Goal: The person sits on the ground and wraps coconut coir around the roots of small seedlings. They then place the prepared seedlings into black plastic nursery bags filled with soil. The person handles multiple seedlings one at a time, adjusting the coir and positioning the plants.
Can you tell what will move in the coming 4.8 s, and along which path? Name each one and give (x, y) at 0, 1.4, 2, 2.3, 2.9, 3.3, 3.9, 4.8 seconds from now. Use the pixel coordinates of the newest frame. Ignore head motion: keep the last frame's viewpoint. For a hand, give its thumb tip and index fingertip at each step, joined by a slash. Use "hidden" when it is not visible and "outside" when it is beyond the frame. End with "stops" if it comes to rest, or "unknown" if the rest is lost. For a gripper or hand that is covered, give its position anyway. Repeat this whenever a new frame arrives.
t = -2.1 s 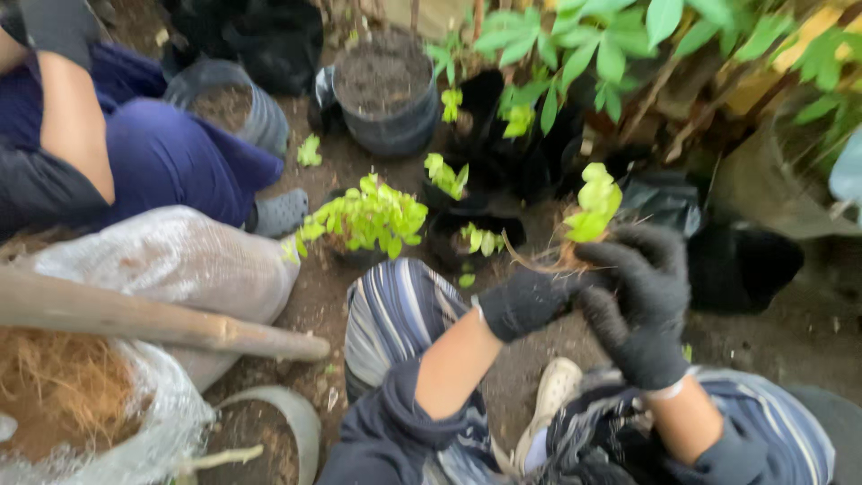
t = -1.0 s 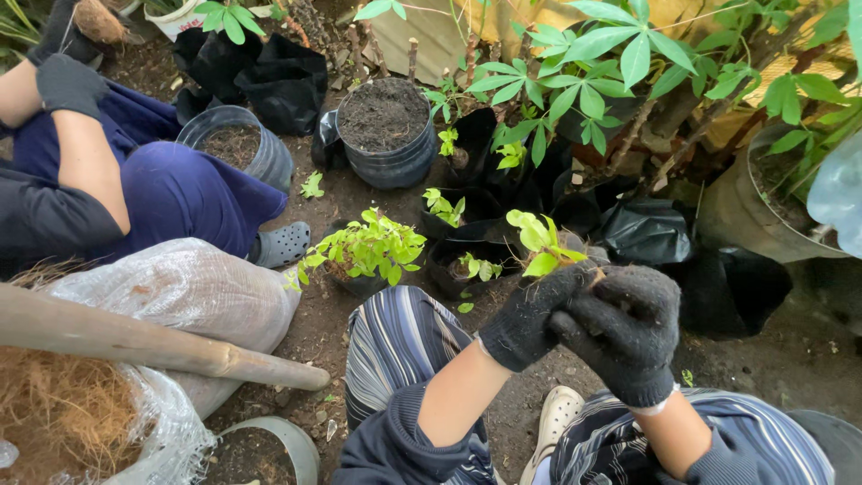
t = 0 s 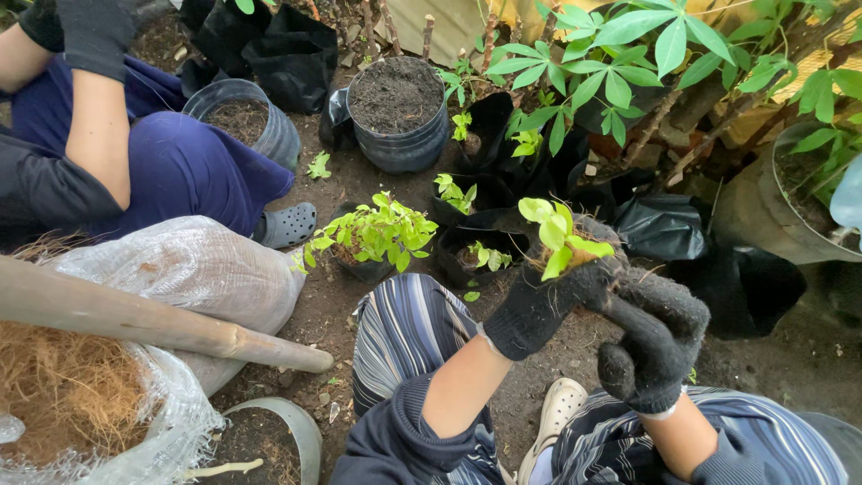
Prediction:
seedling with coir-wrapped roots: (568, 251) (550, 242) (538, 236) (552, 234) (537, 227) (550, 230) (541, 237) (548, 238)
left hand: (593, 271)/(598, 240) (567, 258)/(575, 240) (538, 216)/(565, 219) (569, 237)/(589, 223) (565, 234)/(571, 217) (583, 244)/(582, 220) (587, 251)/(588, 235) (593, 252)/(582, 221)
right hand: (602, 340)/(610, 299) (579, 275)/(574, 249) (568, 298)/(570, 265) (562, 284)/(589, 247) (568, 297)/(610, 263) (551, 285)/(582, 245) (561, 287)/(578, 246) (561, 279)/(591, 237)

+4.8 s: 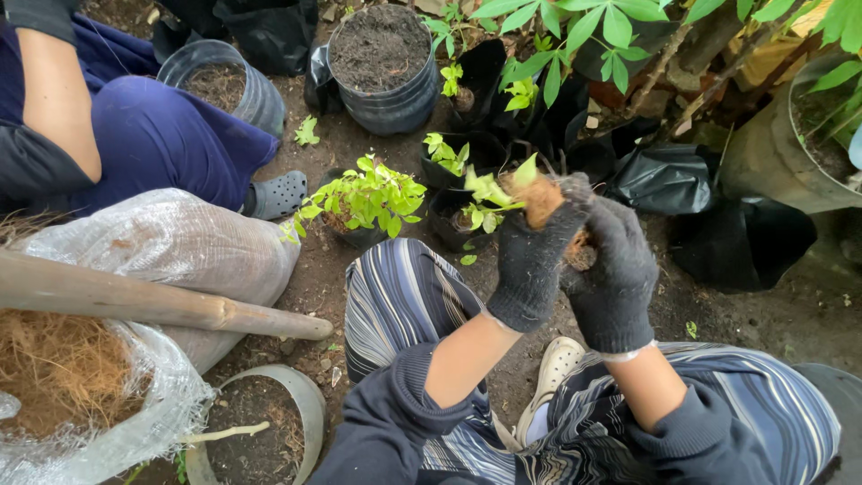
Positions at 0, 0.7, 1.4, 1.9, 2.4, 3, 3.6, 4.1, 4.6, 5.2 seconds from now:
seedling with coir-wrapped roots: (536, 202) (551, 196) (566, 201) (570, 227) (523, 194) (536, 196) (428, 223) (338, 297) (463, 135) (483, 54)
left hand: (583, 215)/(572, 183) (580, 221)/(580, 193) (589, 238)/(592, 203) (589, 248)/(590, 224) (559, 191)/(571, 186) (568, 210)/(573, 192) (454, 221)/(464, 196) (371, 275)/(377, 250) (534, 189)/(525, 134) (527, 106)/(522, 76)
right hand: (550, 245)/(579, 199) (552, 244)/(584, 201) (573, 241)/(589, 200) (565, 262)/(563, 212) (551, 264)/(557, 211) (565, 234)/(577, 202) (495, 252)/(478, 218) (386, 326)/(378, 272) (495, 242)/(512, 184) (522, 65)/(480, 66)

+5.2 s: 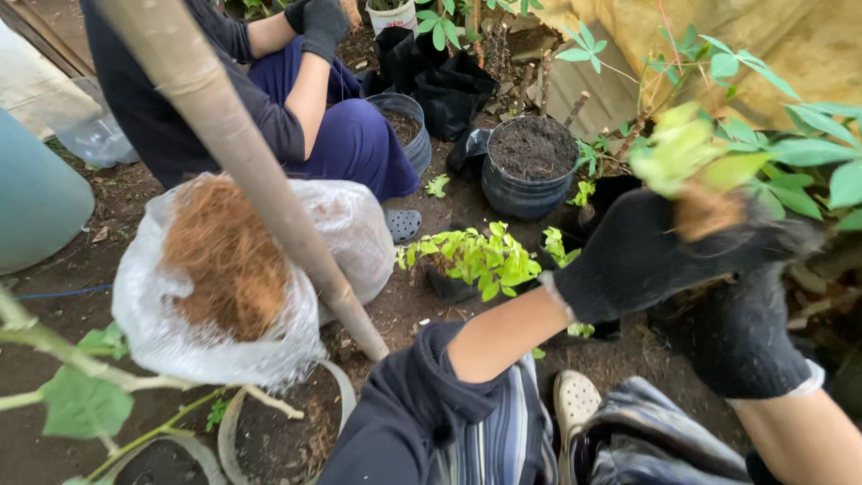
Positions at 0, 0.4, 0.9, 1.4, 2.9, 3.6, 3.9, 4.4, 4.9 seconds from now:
seedling with coir-wrapped roots: (707, 195) (577, 203) (574, 227) (573, 239) (515, 252) (546, 251) (531, 249) (537, 255) (546, 261)
left hand: (738, 247)/(735, 223) (610, 189)/(615, 201) (599, 222)/(601, 223) (615, 242)/(611, 239) (546, 243)/(541, 232) (556, 275)/(554, 270) (542, 257)/(548, 253) (542, 247)/(556, 253) (560, 274)/(573, 267)
right hand: (742, 216)/(694, 201) (633, 253)/(639, 224) (592, 265)/(614, 237) (589, 269)/(581, 254) (553, 283)/(545, 259) (576, 267)/(579, 253) (607, 267)/(621, 248) (546, 305)/(549, 281) (550, 299)/(568, 271)

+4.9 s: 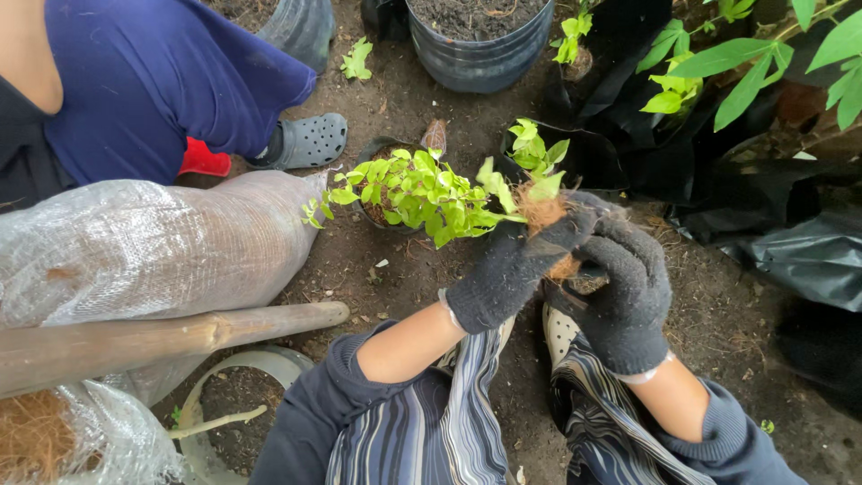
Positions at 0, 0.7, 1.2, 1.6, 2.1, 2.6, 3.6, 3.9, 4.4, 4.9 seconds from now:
seedling with coir-wrapped roots: (541, 216) (520, 213) (518, 204) (520, 209) (580, 240) (412, 223) (456, 213) (448, 209) (363, 250) (188, 390)
spool of white thread: hidden hidden hidden hidden hidden hidden hidden hidden outside (662, 368)
left hand: (566, 234)/(586, 212) (561, 232)/(562, 214) (549, 212)/(564, 199) (551, 224)/(567, 207) (594, 270)/(593, 230) (490, 190)/(488, 177) (509, 212)/(509, 216) (481, 224)/(484, 233) (406, 254)/(401, 235) (213, 385)/(228, 369)
right hand: (551, 280)/(578, 244) (550, 287)/(578, 265) (552, 258)/(567, 224) (539, 243)/(569, 199) (575, 242)/(557, 224) (819, 257)/(840, 247) outside (857, 239)/outside (776, 229)/(836, 215) (411, 365)/(378, 303)

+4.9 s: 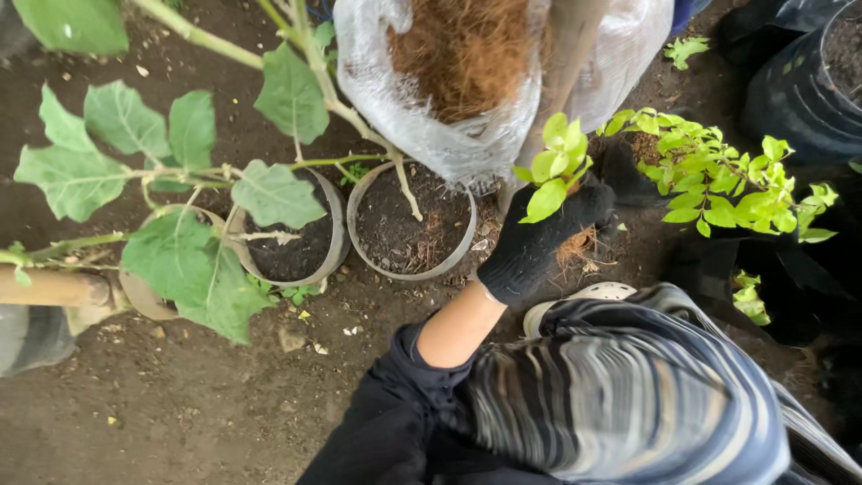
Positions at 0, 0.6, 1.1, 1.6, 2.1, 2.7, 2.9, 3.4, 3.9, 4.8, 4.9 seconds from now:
seedling with coir-wrapped roots: (563, 189) (507, 222) (507, 233) (534, 245) (515, 242) (518, 235) (522, 237) (570, 233) (563, 225) (597, 244) (593, 247)
spool of white thread: outside (564, 246) (556, 257) (566, 257) (567, 250) (581, 245) (583, 247) (667, 251) (717, 244) (664, 246) (662, 247)
left hand: (603, 204)/(604, 205) (535, 245)/(540, 210) (542, 258)/(543, 229) (562, 268)/(562, 238) (555, 259)/(558, 233) (557, 250)/(559, 230) (555, 250)/(558, 232) (605, 262)/(606, 244) (597, 246)/(598, 220) (619, 250)/(616, 228) (617, 255)/(615, 234)
right hand: (669, 328)/(698, 271) (569, 283)/(570, 192) (606, 259)/(592, 219) (570, 291)/(571, 237) (581, 275)/(599, 228) (592, 273)/(592, 240) (594, 276)/(596, 243) (667, 281)/(683, 246) (733, 270)/(738, 237) (682, 266)/(685, 249) (682, 266)/(685, 248)

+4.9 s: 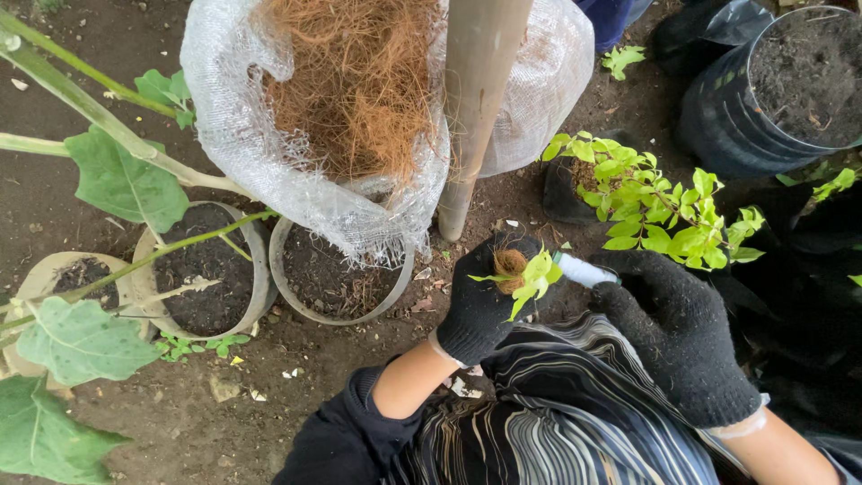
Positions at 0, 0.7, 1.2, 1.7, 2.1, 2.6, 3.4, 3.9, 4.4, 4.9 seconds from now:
seedling with coir-wrapped roots: (519, 273) (523, 269) (507, 260) (521, 271) (509, 261) (522, 273) (504, 253) (519, 264) (532, 269) (498, 244)
spool of white thread: (586, 272) (590, 270) (589, 267) (580, 280) (581, 272) (579, 281) (576, 275) (575, 284) (601, 282) (602, 265)
left hand: (543, 281)/(539, 257) (545, 279)/(540, 255) (526, 268)/(526, 249) (545, 288)/(535, 258) (528, 268)/(526, 248) (530, 285)/(528, 254) (534, 285)/(534, 252) (550, 294)/(546, 266) (557, 304)/(555, 270) (536, 272)/(533, 249)
right hand: (606, 294)/(608, 271) (605, 291)/(613, 273) (607, 289)/(614, 278) (591, 300)/(598, 295) (603, 288)/(598, 288) (595, 297)/(595, 296) (589, 300)/(591, 268) (561, 312)/(566, 267) (578, 291)/(591, 263) (606, 284)/(624, 247)

